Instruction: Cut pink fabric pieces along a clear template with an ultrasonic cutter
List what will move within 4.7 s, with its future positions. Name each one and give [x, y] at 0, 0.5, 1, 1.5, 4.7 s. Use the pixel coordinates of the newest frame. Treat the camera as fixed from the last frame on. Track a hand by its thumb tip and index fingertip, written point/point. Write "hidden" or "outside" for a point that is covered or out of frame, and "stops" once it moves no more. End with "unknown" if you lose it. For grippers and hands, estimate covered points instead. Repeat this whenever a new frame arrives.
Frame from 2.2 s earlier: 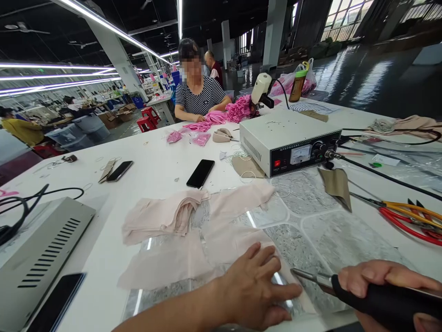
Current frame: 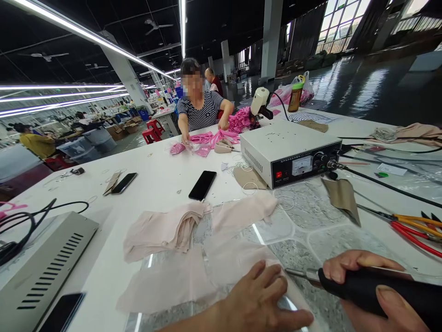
black handheld ultrasonic cutter: [372, 288] [373, 289] [369, 287] [363, 285] outside
pale pink fabric piece: [245, 270] [245, 268] [245, 270] [244, 270] [279, 283]
left hand: outside/[309, 314] outside/[310, 314] outside/[310, 313] outside/[309, 313] [315, 262]/[325, 258]
right hand: [374, 275]/[360, 269] [373, 277]/[361, 271] [384, 280]/[366, 269] [374, 276]/[357, 266] outside

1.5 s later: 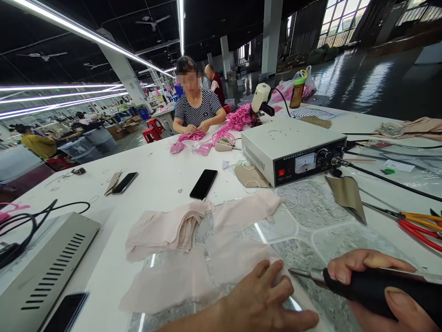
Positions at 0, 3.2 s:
black handheld ultrasonic cutter: [373, 288] outside
pale pink fabric piece: [247, 269] [283, 283]
left hand: outside/[314, 314] [320, 262]/[330, 258]
right hand: [385, 279]/[366, 267] outside

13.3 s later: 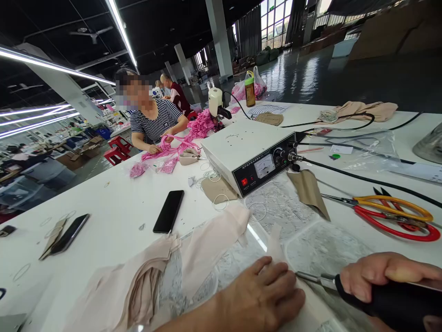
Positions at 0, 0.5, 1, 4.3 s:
black handheld ultrasonic cutter: [383, 299] hidden hidden [398, 272]
pale pink fabric piece: [283, 297] [289, 299] [292, 302] [291, 296]
left hand: [297, 314]/[298, 294] [299, 324]/[302, 308] [280, 301]/[291, 285] [284, 301]/[292, 285]

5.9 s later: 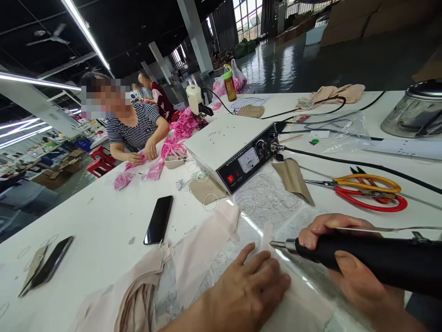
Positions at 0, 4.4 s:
black handheld ultrasonic cutter: [359, 254] [355, 264]
left hand: [277, 298]/[287, 280] [293, 315]/[294, 285]
right hand: [323, 240]/[326, 227] [355, 258]/[356, 262]

